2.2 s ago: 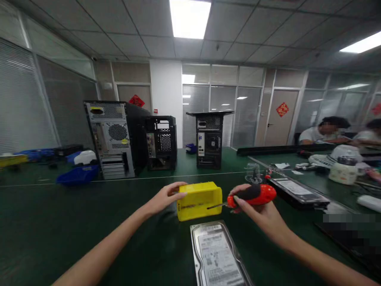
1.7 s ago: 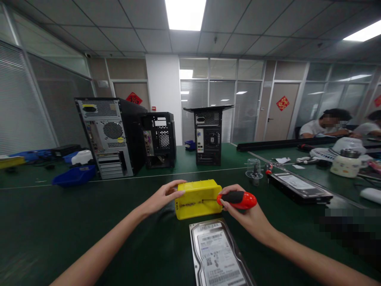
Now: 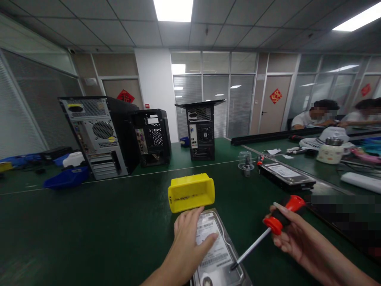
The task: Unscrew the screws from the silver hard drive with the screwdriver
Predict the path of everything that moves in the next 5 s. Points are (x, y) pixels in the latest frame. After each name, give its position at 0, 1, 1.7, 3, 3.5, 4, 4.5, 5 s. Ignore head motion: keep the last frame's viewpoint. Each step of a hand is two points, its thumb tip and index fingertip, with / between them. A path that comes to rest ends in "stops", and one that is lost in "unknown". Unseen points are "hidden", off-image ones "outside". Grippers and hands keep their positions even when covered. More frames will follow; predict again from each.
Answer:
red and black screwdriver: hidden (232, 201) (226, 199) (226, 200) (226, 200) (226, 199) (207, 168) (196, 174)
silver hard drive: (215, 251) (205, 248) stops
left hand: (216, 233)/(205, 209) (196, 235)/(193, 221) (186, 224)/(185, 222) (181, 222)/(184, 226) (181, 222)/(185, 227) (180, 225)/(186, 226) (176, 226)/(183, 227) (176, 225)/(182, 228)

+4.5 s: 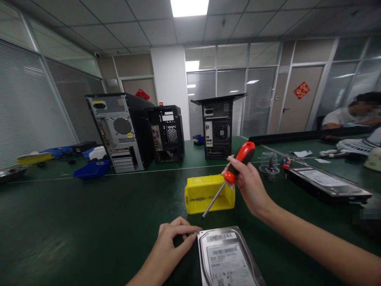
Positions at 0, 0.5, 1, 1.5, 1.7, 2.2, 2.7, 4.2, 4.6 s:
red and black screwdriver: (234, 169) (223, 175) stops
right hand: (229, 159)/(226, 164) (214, 171)/(214, 168) stops

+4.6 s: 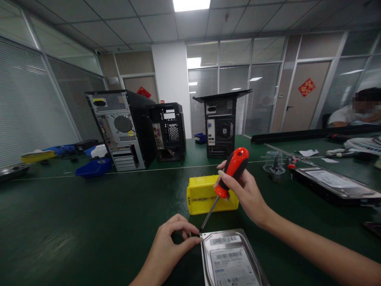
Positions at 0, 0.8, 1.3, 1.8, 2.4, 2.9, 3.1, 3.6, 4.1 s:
left hand: (202, 237)/(200, 236) (203, 231)/(203, 235) (204, 233)/(206, 237) (202, 232)/(205, 241) stops

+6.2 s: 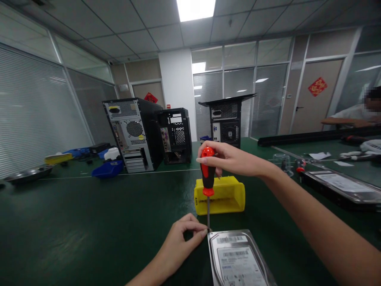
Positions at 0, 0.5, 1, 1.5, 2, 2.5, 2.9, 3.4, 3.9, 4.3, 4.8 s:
red and black screwdriver: (208, 181) (213, 179) (213, 186) (211, 182) (209, 183) (210, 183) (211, 181) (211, 184) (217, 185) stops
left hand: (208, 229)/(212, 234) (208, 232)/(212, 233) (209, 235)/(213, 234) (210, 234)/(214, 234) (209, 234)/(213, 234) (210, 233)/(213, 235) (209, 233)/(212, 233) (210, 241)/(218, 239) (210, 234)/(216, 234) (209, 233)/(215, 232) (208, 234)/(214, 235)
right hand: (197, 162)/(199, 162) (206, 163)/(201, 162) (204, 174)/(196, 166) (198, 168)/(199, 163) (199, 167)/(193, 162) (202, 167)/(193, 164) (201, 162)/(194, 161) (204, 173)/(190, 158) (206, 175)/(201, 166) (199, 171)/(197, 164) (204, 166)/(197, 151)

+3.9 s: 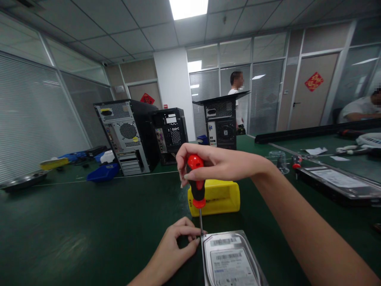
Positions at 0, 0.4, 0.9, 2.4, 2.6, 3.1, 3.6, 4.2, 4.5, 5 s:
red and black screwdriver: (198, 191) (199, 189) (200, 187) (192, 198) (191, 194) (199, 188) (199, 185) (199, 183) (199, 186) (197, 192)
right hand: (187, 181)/(181, 171) (180, 177)/(178, 169) (186, 170)/(182, 154) (170, 189)/(160, 175) (170, 187)/(166, 178) (186, 172)/(177, 167) (190, 168)/(178, 157) (185, 168)/(176, 150) (186, 172)/(173, 153) (182, 184)/(169, 170)

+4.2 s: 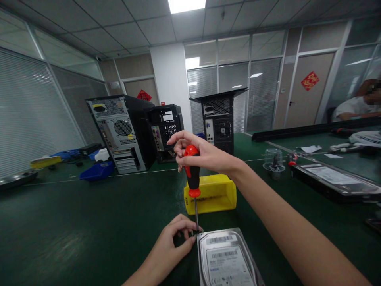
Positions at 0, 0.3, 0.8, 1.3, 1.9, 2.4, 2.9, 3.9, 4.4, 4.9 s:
red and black screwdriver: (193, 181) (193, 185) (190, 191) (191, 194) (193, 184) (193, 183) (188, 185) stops
right hand: (179, 165)/(169, 146) (179, 170)/(166, 150) (175, 182)/(160, 167) (170, 196)/(177, 184) (168, 169)/(182, 165) (178, 164)/(182, 155) (181, 170)/(170, 163) (170, 163)/(171, 160) (168, 166)/(176, 166) (169, 167)/(176, 163)

